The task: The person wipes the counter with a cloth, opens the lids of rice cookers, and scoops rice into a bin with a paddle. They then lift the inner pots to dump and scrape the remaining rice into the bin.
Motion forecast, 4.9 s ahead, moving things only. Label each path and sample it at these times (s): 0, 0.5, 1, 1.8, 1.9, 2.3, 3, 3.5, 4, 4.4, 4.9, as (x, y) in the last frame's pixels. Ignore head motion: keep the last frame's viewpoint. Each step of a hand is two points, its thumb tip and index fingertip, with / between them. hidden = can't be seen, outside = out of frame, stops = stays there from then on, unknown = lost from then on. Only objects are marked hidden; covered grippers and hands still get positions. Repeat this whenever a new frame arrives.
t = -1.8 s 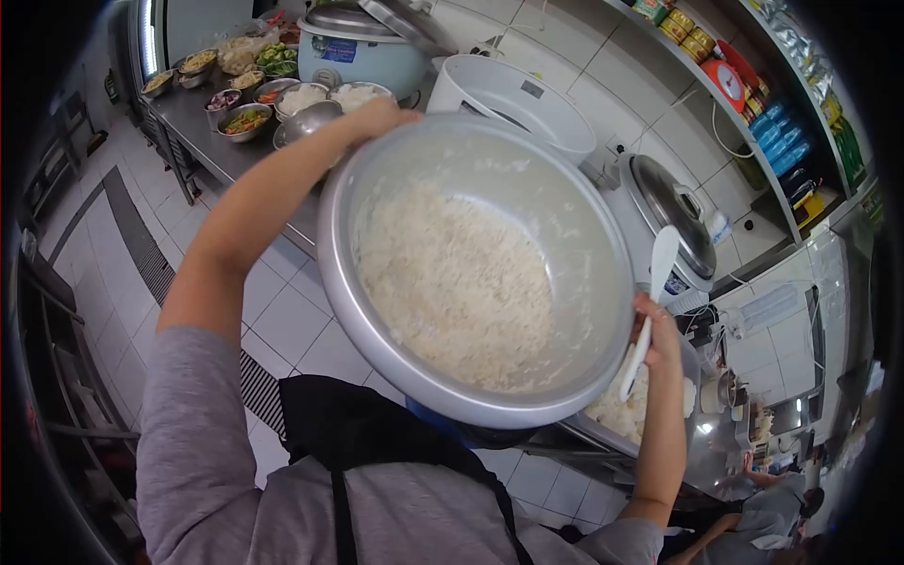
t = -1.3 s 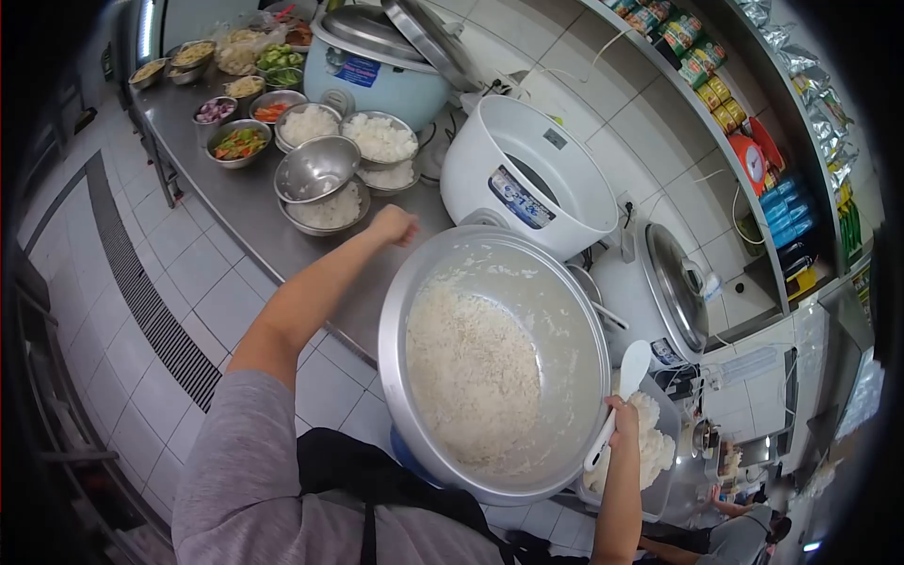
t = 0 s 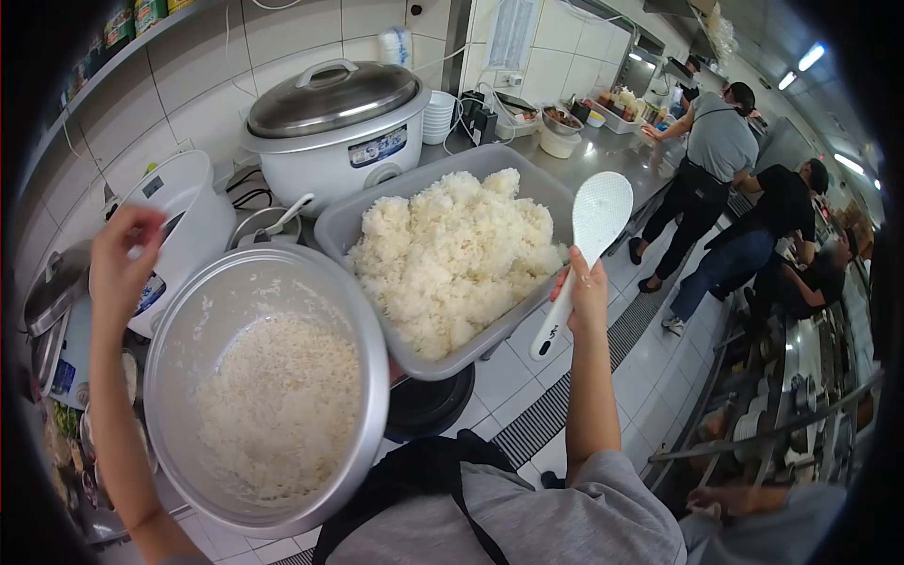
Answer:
large metal rice cooker inner pot: (267, 388) (267, 388) (267, 388) (264, 397) (269, 390) (277, 385) stops
white plastic rice paddle: (583, 254) (590, 234) (569, 210) (292, 222) (219, 295) (203, 372) (239, 325) (266, 402) (290, 438) (257, 369) (233, 328)
left hand: (150, 237)/(156, 225) (479, 223)/(475, 207) (418, 114)/(464, 116) (131, 405)/(119, 407) (146, 414)/(136, 419) (155, 415)/(152, 416) (150, 411)/(150, 413) stops
right hand: (579, 246)/(576, 252) (589, 244)/(596, 238) (566, 209)/(545, 189) (302, 243)/(275, 207) (225, 302)/(201, 290) (201, 385)/(194, 381) (235, 336)/(232, 316) (267, 409)/(255, 384) (267, 432)/(252, 392) (245, 384)/(250, 359) (231, 338)/(221, 318)

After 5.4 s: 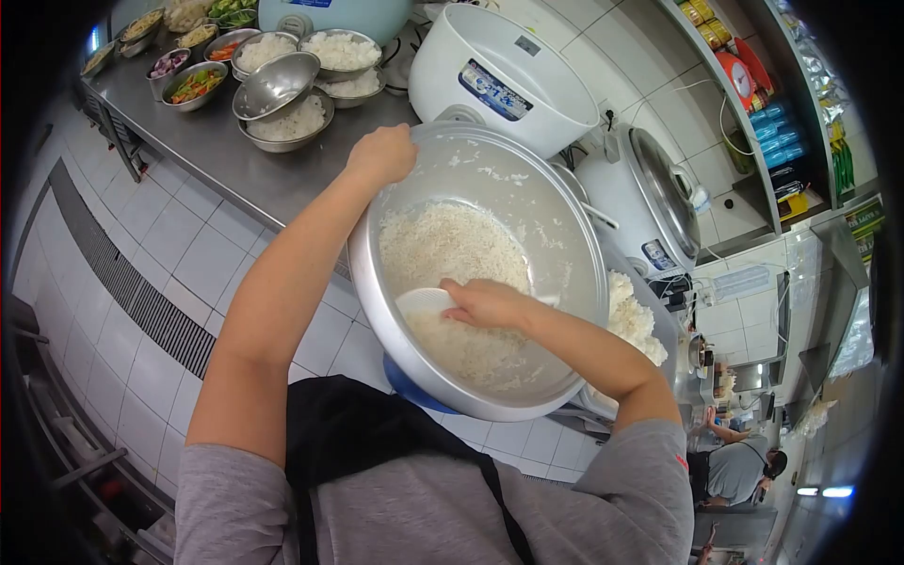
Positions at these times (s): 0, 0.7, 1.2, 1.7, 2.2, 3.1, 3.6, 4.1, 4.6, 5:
large metal rice cooker inner pot: (475, 272) (471, 277) (464, 287) (454, 285) (458, 283) (486, 289) (480, 290) (468, 288) (471, 288) (482, 283)
white plastic rice paddle: (452, 304) (464, 267) (450, 266) (499, 303) (456, 340) (648, 363) (661, 294) (533, 327) (449, 337) (510, 308)
right hand: (449, 298)/(448, 266) (465, 273)/(465, 242) (430, 265)/(427, 245) (487, 302)/(482, 300) (433, 328)/(423, 322) (651, 347)/(640, 346) (670, 303)/(671, 290) (528, 330)/(531, 321) (429, 336)/(428, 334) (494, 294)/(481, 290)

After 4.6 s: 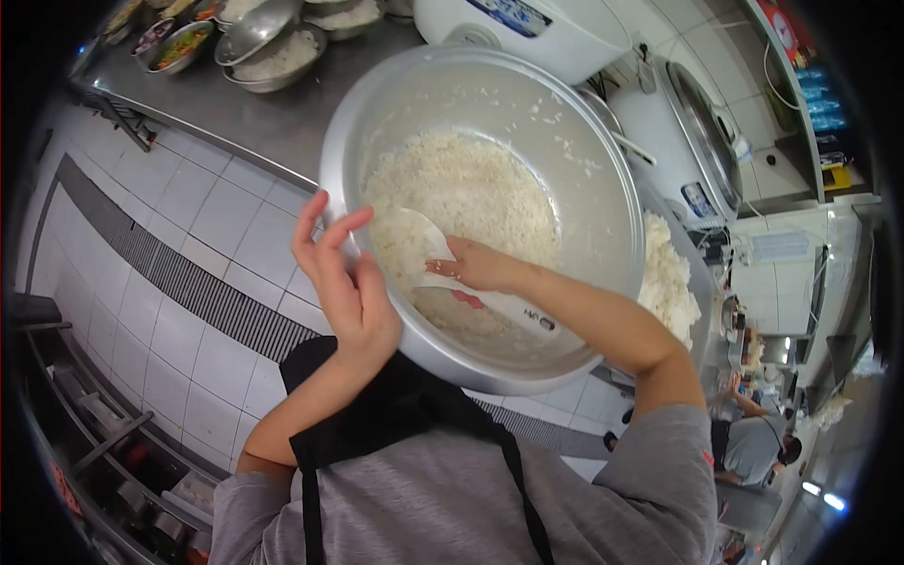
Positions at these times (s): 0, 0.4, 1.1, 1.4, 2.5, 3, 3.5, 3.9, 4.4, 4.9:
large metal rice cooker inner pot: (482, 219) (495, 213) (522, 220) (508, 214) (467, 218) (467, 214) (472, 206) (459, 223) (458, 238) (447, 234)
white plastic rice paddle: (459, 275) (529, 244) (711, 328) (672, 190) (465, 141) (570, 197) (443, 192) (527, 148) (415, 223) (503, 164)
left hand: (360, 256)/(359, 209) (303, 278)/(295, 203) (310, 258)/(329, 232) (372, 255)/(348, 217) (404, 57)/(390, 56) (397, 58)/(377, 51) (421, 42)/(402, 42) (320, 146)/(287, 101) (370, 88)/(361, 58) (292, 281)/(287, 239)
right hand: (435, 274)/(437, 272) (508, 226)/(494, 222) (716, 326)/(716, 323) (671, 210)/(680, 186) (454, 149)/(464, 134) (553, 183)/(558, 172) (429, 177)/(423, 160) (512, 141)/(516, 121) (397, 249)/(386, 242) (483, 167)/(497, 155)

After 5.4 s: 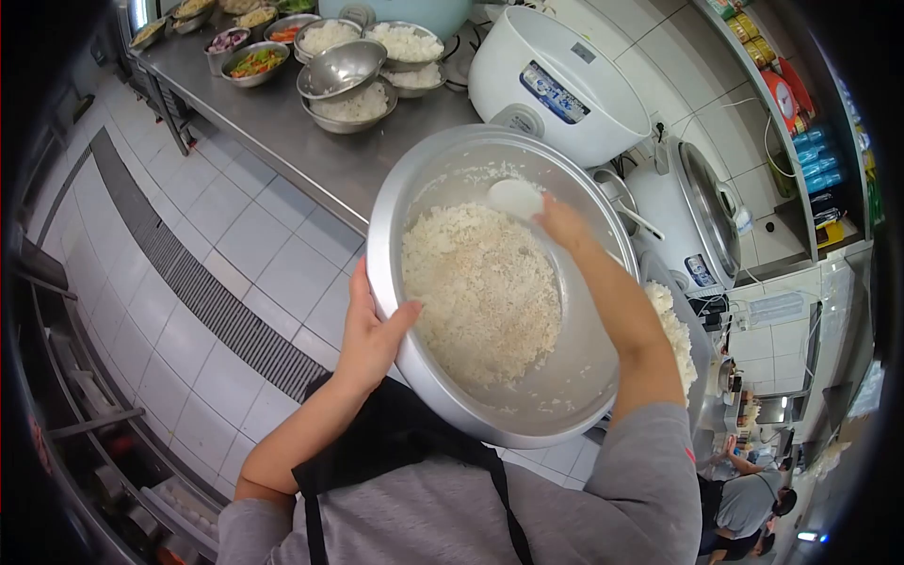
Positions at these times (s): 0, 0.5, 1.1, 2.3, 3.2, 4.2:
large metal rice cooker inner pot: (503, 285) (499, 282) (501, 284) (504, 287) (533, 290) (512, 283)
white plastic rice paddle: (540, 216) (489, 289) (520, 224) (494, 300) (674, 342) (511, 212)
left hand: (403, 298)/(382, 254) (404, 267)/(376, 219) (399, 276)/(363, 241) (356, 257)/(353, 222) (356, 261)/(361, 224) (403, 276)/(369, 210)
right hand: (530, 213)/(537, 195) (475, 287)/(479, 278) (508, 237)/(518, 219) (474, 307)/(474, 300) (670, 325)/(662, 330) (498, 213)/(498, 203)

